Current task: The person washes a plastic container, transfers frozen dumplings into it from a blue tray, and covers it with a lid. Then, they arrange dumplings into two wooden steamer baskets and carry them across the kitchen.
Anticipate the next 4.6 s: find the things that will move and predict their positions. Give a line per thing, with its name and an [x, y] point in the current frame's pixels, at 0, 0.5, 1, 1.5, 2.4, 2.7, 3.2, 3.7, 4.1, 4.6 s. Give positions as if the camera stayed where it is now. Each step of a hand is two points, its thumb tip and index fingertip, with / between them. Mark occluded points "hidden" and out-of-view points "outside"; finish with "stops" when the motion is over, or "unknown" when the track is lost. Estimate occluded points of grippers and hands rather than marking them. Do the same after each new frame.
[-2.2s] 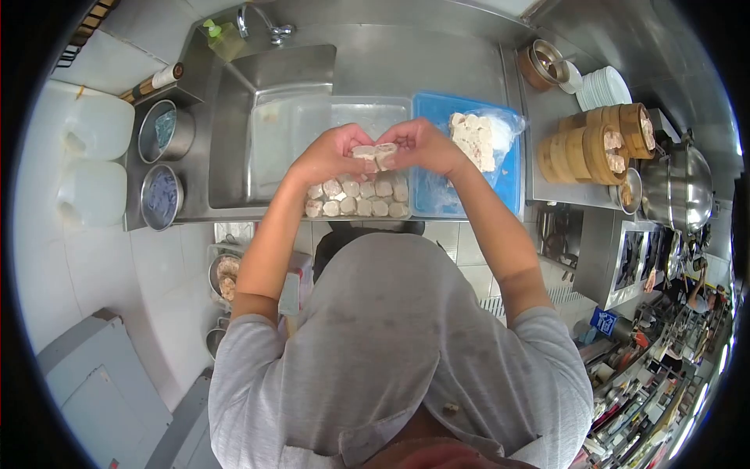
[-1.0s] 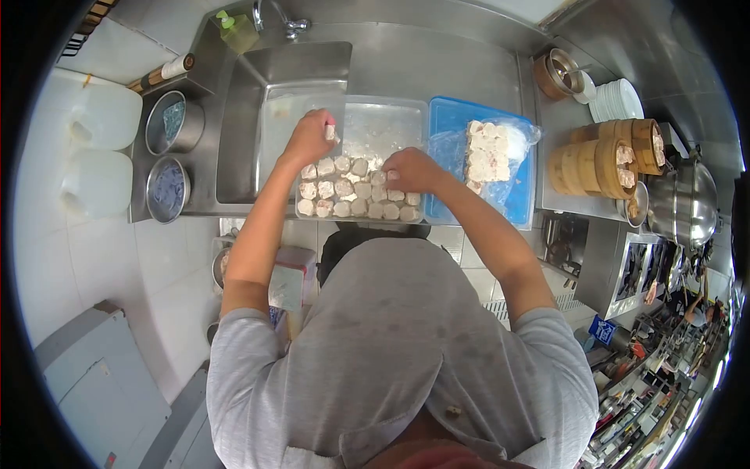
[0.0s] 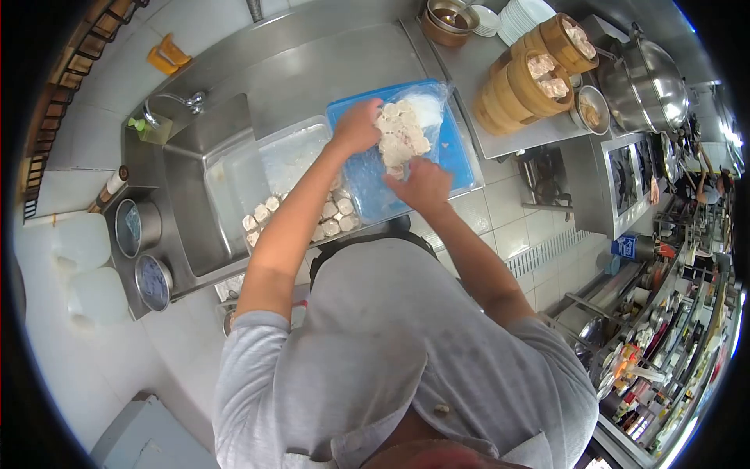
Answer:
clear plastic bag: [422, 127] [422, 127] [422, 127] [422, 127] [422, 127] [422, 127] [422, 127] [416, 128] [409, 123] [397, 129]
frozen dumpling: hidden [410, 172] [356, 149] [305, 161] [327, 171] [329, 176] [319, 182] hidden hidden hidden
left hand: [374, 130]/[378, 104] [379, 139]/[382, 114] [308, 153]/[308, 138] [282, 172]/[282, 161] [312, 183]/[306, 174] [299, 176]/[300, 167] [277, 200]/[284, 196] [355, 129]/[352, 111] [385, 130]/[381, 122] [394, 141]/[388, 125]
right hand: [389, 179]/[414, 174] [409, 178]/[413, 167] [357, 160]/[355, 136] [307, 167]/[301, 159] [339, 176]/[330, 173] [336, 175]/[327, 173] [388, 177]/[384, 161] [425, 147]/[431, 149] [412, 139]/[421, 140] [408, 135]/[419, 123]

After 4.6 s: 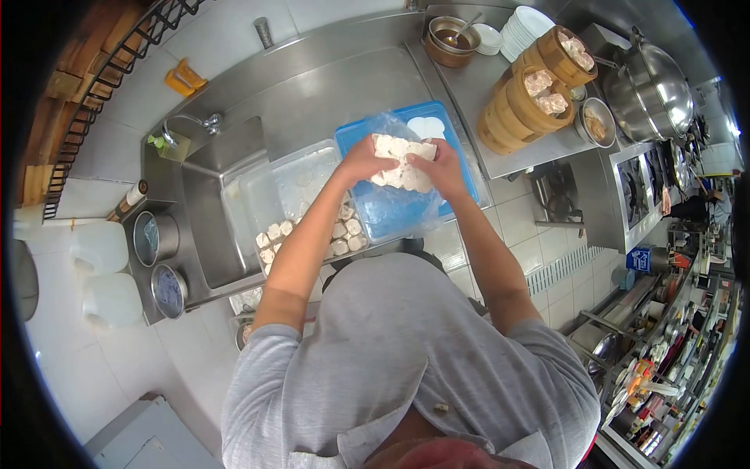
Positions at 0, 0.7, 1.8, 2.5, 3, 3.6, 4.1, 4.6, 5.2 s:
block of frozen dumplings: [402, 163] [372, 150] [367, 145] stops
frozen dumpling: hidden hidden [380, 161] [398, 160] [398, 158] [390, 172] [402, 188] [400, 229] [311, 177]
frozen dumpling: hidden hidden hidden hidden hidden [412, 174] [425, 200] [461, 294] [429, 270]
left hand: [397, 164]/[392, 149] [380, 150]/[365, 138] [391, 164]/[386, 155] [405, 175]/[394, 157] [402, 164]/[391, 143] [404, 189]/[405, 172] [405, 201]/[412, 189] [400, 244]/[415, 234] [308, 191]/[320, 176]
right hand: [410, 158]/[421, 146] [427, 155]/[440, 153] [416, 167]/[426, 159] [401, 182]/[409, 149] [409, 170]/[414, 158] [412, 193]/[410, 164] [426, 207]/[421, 189] [459, 306]/[471, 290] [419, 280]/[426, 261]

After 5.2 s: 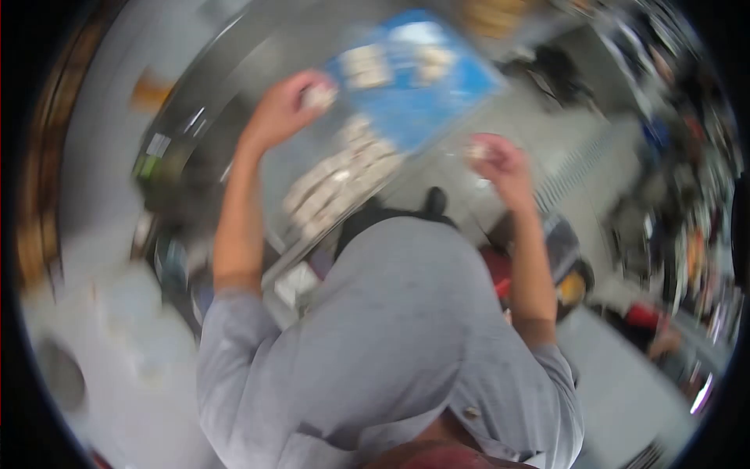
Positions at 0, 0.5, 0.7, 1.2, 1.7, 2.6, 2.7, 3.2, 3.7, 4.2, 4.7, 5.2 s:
frozen dumpling: [316, 97] [270, 164] [272, 186] stops
frozen dumpling: [477, 152] [311, 143] [294, 151] [271, 169] [266, 177] stops
frozen dumpling: hidden hidden hidden hidden hidden [418, 75] [415, 83] [330, 120] [278, 165] [284, 155] [289, 169] [289, 169]
frozen dumpling: hidden hidden hidden hidden hidden [431, 72] [430, 78] [379, 91] [302, 142] [301, 152] [301, 161] [301, 161]
frozen dumpling: hidden hidden hidden hidden hidden hidden hidden hidden hidden hidden [423, 53] [407, 79]
frozen dumpling: hidden hidden hidden hidden hidden hidden hidden hidden hidden hidden [436, 57] [426, 80]
left hand: [319, 108]/[327, 88] [268, 173]/[267, 159] [265, 189]/[271, 178] [249, 186]/[241, 174] [251, 183]/[242, 169] [427, 93]/[419, 78] [422, 102]/[417, 87] [325, 127]/[343, 115] [281, 169]/[277, 156] [290, 156]/[283, 142] [419, 65]/[414, 40] [409, 86]/[411, 77]
right hand: [472, 165]/[471, 142] [312, 154]/[303, 138] [294, 161]/[285, 146] [274, 174]/[264, 165] [276, 169]/[265, 158] [435, 83]/[430, 74] [437, 90]/[427, 78] [390, 81]/[369, 87] [304, 147]/[301, 133] [319, 138]/[318, 120] [435, 66]/[436, 50] [433, 89]/[418, 78]

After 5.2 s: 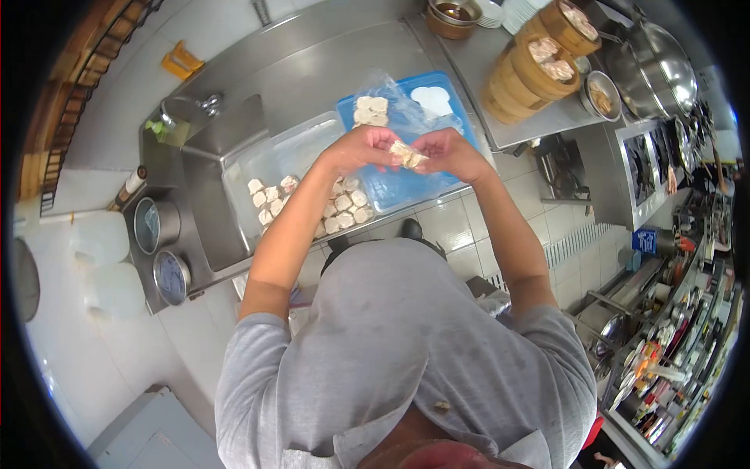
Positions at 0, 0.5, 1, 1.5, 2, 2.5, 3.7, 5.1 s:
clear plastic bag: [398, 117] [398, 117] [398, 117] [414, 122] [406, 144] [392, 140] [386, 162] [397, 151]
block of frozen dumplings: [370, 111] [370, 111] [370, 111] [378, 121] [395, 135] [409, 136] [365, 143] [418, 142]
frozen dumpling: [401, 151] [284, 161] [297, 164] [298, 169] [299, 175] [300, 181] [300, 181] hidden
frozen dumpling: [416, 159] [323, 161] [314, 171] [314, 171] [314, 171] [314, 171] [314, 171] hidden
frozen dumpling: hidden hidden hidden hidden hidden [384, 120] [291, 138] [340, 147]
left hand: [398, 161]/[405, 151] [288, 172]/[283, 158] [302, 168]/[296, 153] [377, 118]/[367, 104] [397, 128]/[392, 120] [390, 129]/[376, 107] [299, 151]/[298, 135] [414, 150]/[407, 118]
right hand: [418, 171]/[410, 155] [326, 169]/[316, 153] [336, 154]/[348, 138] [377, 125]/[387, 130] [407, 132]/[409, 110] [406, 137]/[425, 126] [363, 140]/[361, 131] [420, 160]/[431, 129]

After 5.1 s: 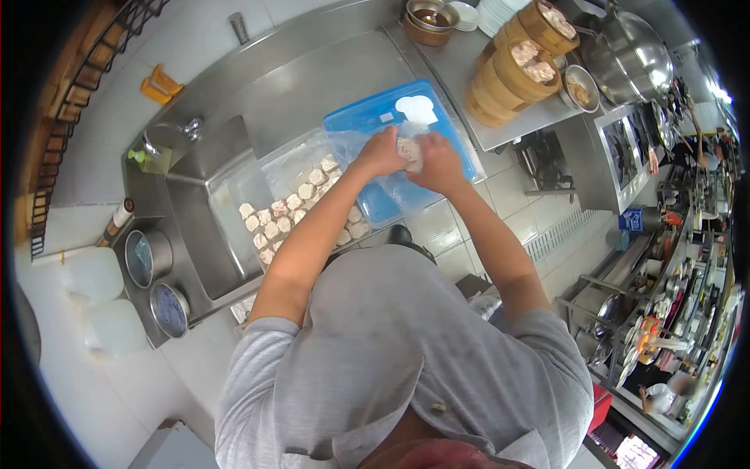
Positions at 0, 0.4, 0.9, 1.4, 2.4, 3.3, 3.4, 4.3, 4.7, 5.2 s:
clear plastic bag: [387, 164] [408, 175] [416, 192] [412, 195] [389, 184] [389, 184] [389, 184] [421, 192] [390, 174] [398, 167]
block of frozen dumplings: [408, 154] [418, 142] [417, 152] [420, 153] hidden [413, 161] [413, 161] [424, 155] [429, 147] [347, 132]
frozen dumpling: hidden hidden hidden [398, 140] [359, 170] [258, 182] hidden hidden hidden hidden
frozen dumpling: hidden hidden hidden hidden [383, 163] [289, 181] [306, 178] hidden hidden hidden
frozen dumpling: hidden hidden hidden hidden hidden hidden hidden hidden [362, 137] [287, 175]
left hand: [404, 161]/[394, 130] [426, 157]/[419, 130] [416, 164]/[421, 146] [391, 156]/[401, 145] [356, 181]/[362, 164] [262, 185]/[259, 168] [288, 168]/[284, 148] [411, 159]/[412, 146] [366, 147]/[358, 134] [285, 186]/[284, 171]
right hand: [412, 171]/[420, 140] [417, 164]/[424, 132] [426, 174]/[420, 140] [425, 174]/[412, 142] [389, 174]/[375, 159] [287, 184]/[289, 166] [336, 171]/[354, 157] [421, 165]/[428, 151] [420, 151]/[431, 146] [343, 142]/[351, 123]

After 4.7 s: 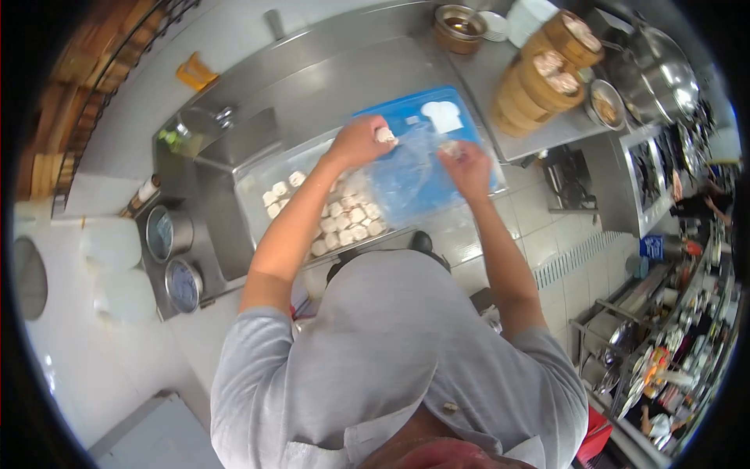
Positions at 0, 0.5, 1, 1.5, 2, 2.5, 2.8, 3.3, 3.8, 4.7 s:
clear plastic bag: [410, 174] [419, 167] [419, 167] [433, 170] [427, 177] [498, 281] [513, 369] [521, 384] [508, 385] hidden
block of frozen dumplings: [450, 150] [372, 130] [336, 151] hidden hidden hidden hidden hidden hidden hidden
frozen dumpling: [386, 136] [313, 168] [321, 166] hidden hidden hidden hidden hidden hidden hidden
translucent blue lid: [424, 155] [424, 155] [424, 155] [424, 155] [402, 148] [407, 153] stops
left hand: [389, 146]/[382, 133] [309, 178]/[310, 164] [311, 171]/[316, 161] [347, 175]/[345, 142] [434, 168]/[437, 155] [469, 246]/[480, 236] [467, 255]/[469, 243] [482, 288]/[475, 277] [478, 288]/[467, 283] [413, 303]/[406, 297]
right hand: [442, 154]/[452, 150] [367, 139]/[376, 122] [342, 157]/[337, 153] [391, 168]/[395, 134] [438, 169]/[442, 156] [515, 309]/[521, 307] [527, 382]/[523, 383] [519, 392]/[521, 390] [504, 408]/[504, 409] [531, 370]/[532, 372]

